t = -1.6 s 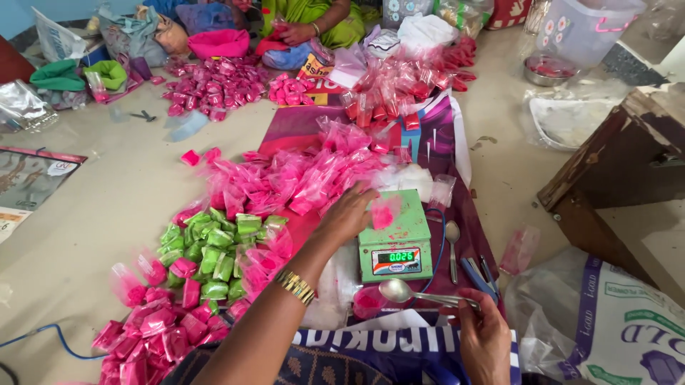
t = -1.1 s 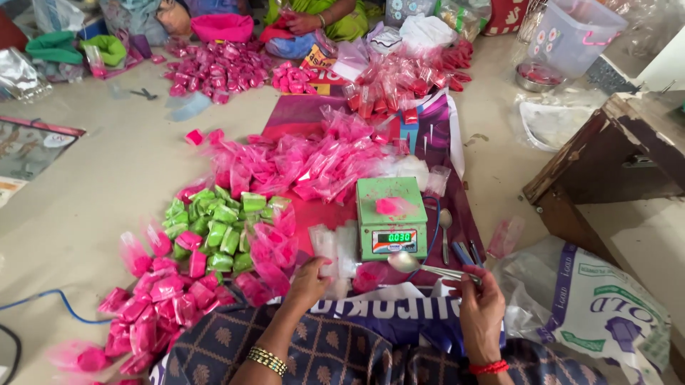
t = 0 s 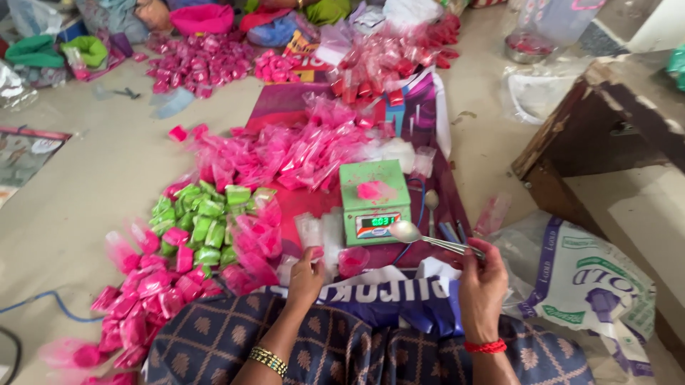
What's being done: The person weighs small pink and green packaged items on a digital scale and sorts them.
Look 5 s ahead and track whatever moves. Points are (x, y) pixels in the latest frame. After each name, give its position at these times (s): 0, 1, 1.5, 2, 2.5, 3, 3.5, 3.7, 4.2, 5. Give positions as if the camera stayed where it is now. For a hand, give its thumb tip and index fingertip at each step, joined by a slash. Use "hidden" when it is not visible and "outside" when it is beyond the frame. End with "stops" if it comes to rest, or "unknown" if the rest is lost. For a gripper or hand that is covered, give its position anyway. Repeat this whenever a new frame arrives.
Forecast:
steel spoon: (426, 238) (345, 266) (348, 263) (347, 267) (359, 266) (371, 266) (382, 266) (386, 267) (404, 250) (418, 218)
open pink-stained pouch of powder: (352, 260) (342, 270) (344, 267) (345, 268) (346, 270) (347, 267) (356, 267) (355, 268) (361, 264) (361, 264)
left hand: (323, 261)/(320, 250) (336, 287)/(333, 268) (339, 286)/(334, 268) (340, 283)/(335, 266) (337, 277)/(335, 263) (334, 276)/(334, 260) (341, 276)/(338, 265) (341, 276)/(338, 264) (335, 270)/(333, 259) (358, 213)/(357, 204)
right hand: (465, 249)/(464, 242) (359, 261)/(359, 255) (362, 264)/(359, 255) (359, 262)/(359, 257) (378, 260)/(375, 258) (397, 261)/(392, 261) (413, 266)/(410, 262) (419, 267)/(417, 264) (451, 263)/(445, 257) (459, 228)/(454, 225)

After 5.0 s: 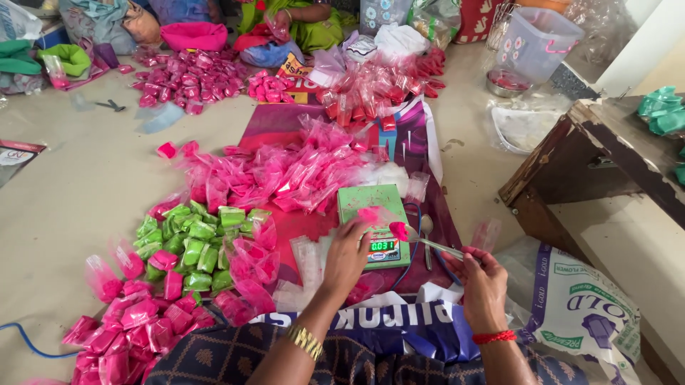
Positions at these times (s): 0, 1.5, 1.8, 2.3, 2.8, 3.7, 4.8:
steel spoon: (427, 242) (449, 241) (444, 234) (424, 216) (424, 218) (398, 199) (447, 213)
left hand: (369, 236)/(368, 226) (376, 214)/(383, 209) (380, 211)/(381, 204) (381, 213)/(382, 197) (383, 215)/(383, 197) (369, 196)/(369, 180) (379, 191)/(379, 182)
right hand: (469, 253)/(463, 249) (493, 257)/(487, 253) (489, 251)/(482, 247) (462, 222)/(456, 220) (460, 221)/(454, 219) (408, 219)/(398, 196) (486, 236)/(482, 231)

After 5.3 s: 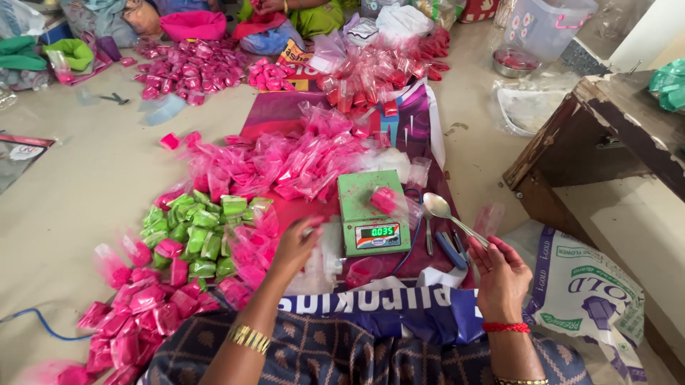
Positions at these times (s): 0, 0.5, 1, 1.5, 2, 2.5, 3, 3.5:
steel spoon: (455, 220) (456, 245) (365, 278) (358, 285) (363, 286) (379, 280) (443, 261) (450, 238)
open pink-stained pouch of powder: (364, 271) (364, 271) (355, 278) (352, 280) (350, 281) (350, 281) (359, 279) (359, 279)
left hand: (320, 231)/(321, 220) (291, 276)/(291, 269) (341, 294)/(336, 281) (344, 303)/(340, 289) (343, 301)/(338, 285) (345, 298)/(337, 279) (339, 288)/(334, 274) (339, 288)/(335, 274)
right hand: (493, 245)/(490, 240) (493, 266)/(491, 260) (378, 278)/(371, 267) (369, 282)/(369, 276) (379, 280)/(378, 276) (413, 278)/(410, 274) (488, 274)/(484, 269) (485, 246)/(484, 243)

